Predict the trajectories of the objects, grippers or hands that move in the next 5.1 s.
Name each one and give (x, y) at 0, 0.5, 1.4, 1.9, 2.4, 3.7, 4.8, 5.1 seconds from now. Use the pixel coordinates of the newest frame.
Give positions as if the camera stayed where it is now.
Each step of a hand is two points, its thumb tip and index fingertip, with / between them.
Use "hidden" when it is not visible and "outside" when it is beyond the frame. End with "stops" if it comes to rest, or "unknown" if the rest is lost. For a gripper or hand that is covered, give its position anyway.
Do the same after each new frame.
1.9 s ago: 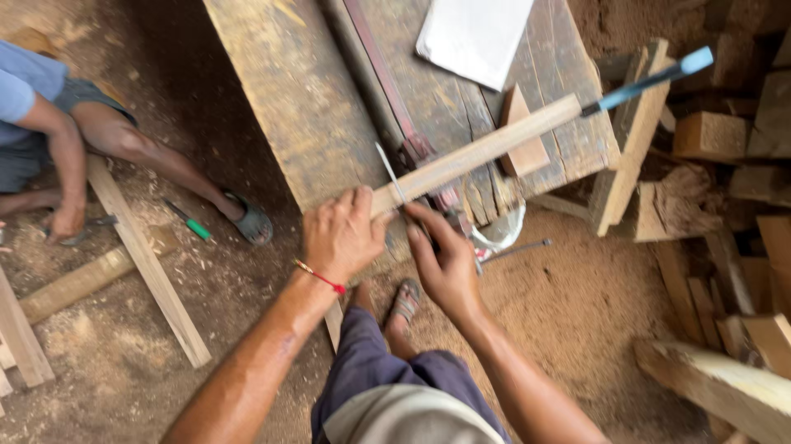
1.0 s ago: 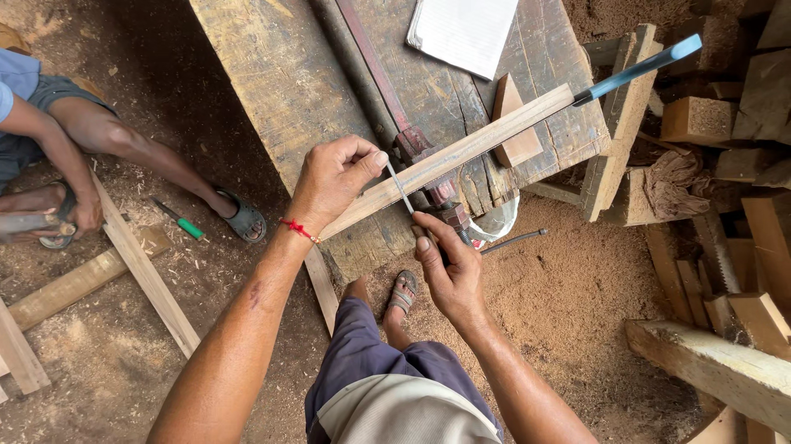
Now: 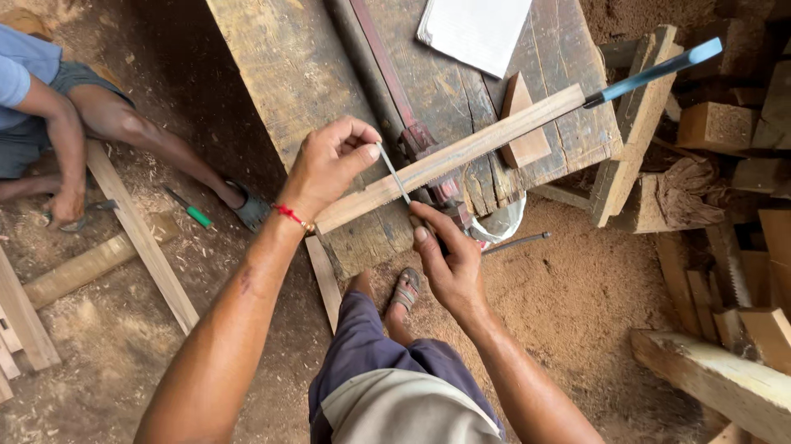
slim metal file with dark handle: (405, 197) (410, 219) (417, 235) (412, 190) (402, 190) (402, 204) (405, 207) (409, 219)
left hand: (377, 152)/(376, 144) (387, 172)/(382, 172) (390, 182)/(385, 180) (384, 132)/(379, 129) (375, 136)/(371, 134) (385, 156)/(383, 157) (382, 156)/(378, 154) (386, 168)/(383, 170)
right hand: (417, 232)/(418, 206) (425, 260)/(424, 234) (427, 268)/(425, 242) (421, 230)/(423, 204) (411, 228)/(410, 202) (416, 246)/(418, 221) (415, 246)/(418, 219) (420, 259)/(421, 233)

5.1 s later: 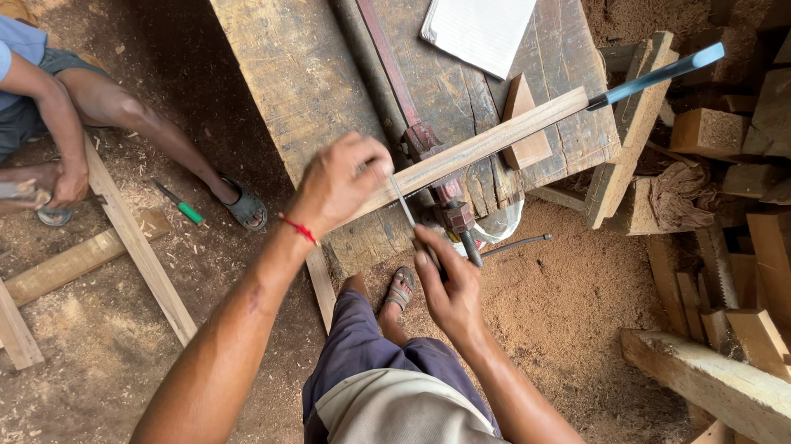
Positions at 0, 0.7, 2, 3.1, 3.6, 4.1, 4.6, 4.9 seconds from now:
slim metal file with dark handle: (409, 217) (401, 195) (410, 211) (404, 206) (400, 190) (417, 206) (406, 209) (402, 207)
left hand: (386, 165)/(383, 167) (380, 133)/(375, 133) (391, 200)/(361, 186) (385, 192)/(358, 181) (392, 199)/(368, 186) (380, 146)/(383, 139) (384, 155)/(382, 156) (388, 156)/(385, 156)
right hand: (419, 258)/(421, 232) (410, 229)/(413, 202) (418, 246)/(416, 217) (418, 243)/(415, 215) (418, 231)/(418, 202) (424, 245)/(424, 218) (418, 247)/(418, 218) (424, 251)/(420, 226)

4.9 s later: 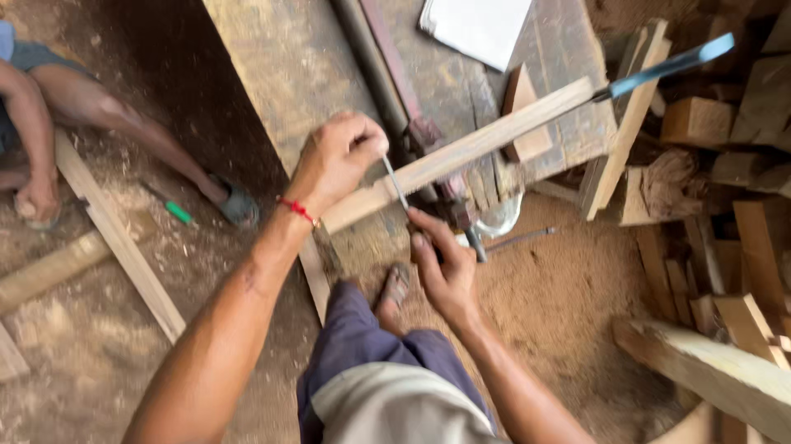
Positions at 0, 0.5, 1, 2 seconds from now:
slim metal file with dark handle: (404, 202) (415, 192) (401, 195) (417, 221)
left hand: (390, 151)/(386, 151) (389, 132)/(386, 128) (387, 146)/(382, 147) (394, 169)/(392, 168)
right hand: (427, 246)/(423, 221) (424, 228)/(426, 201) (426, 242)/(422, 218) (430, 256)/(428, 230)

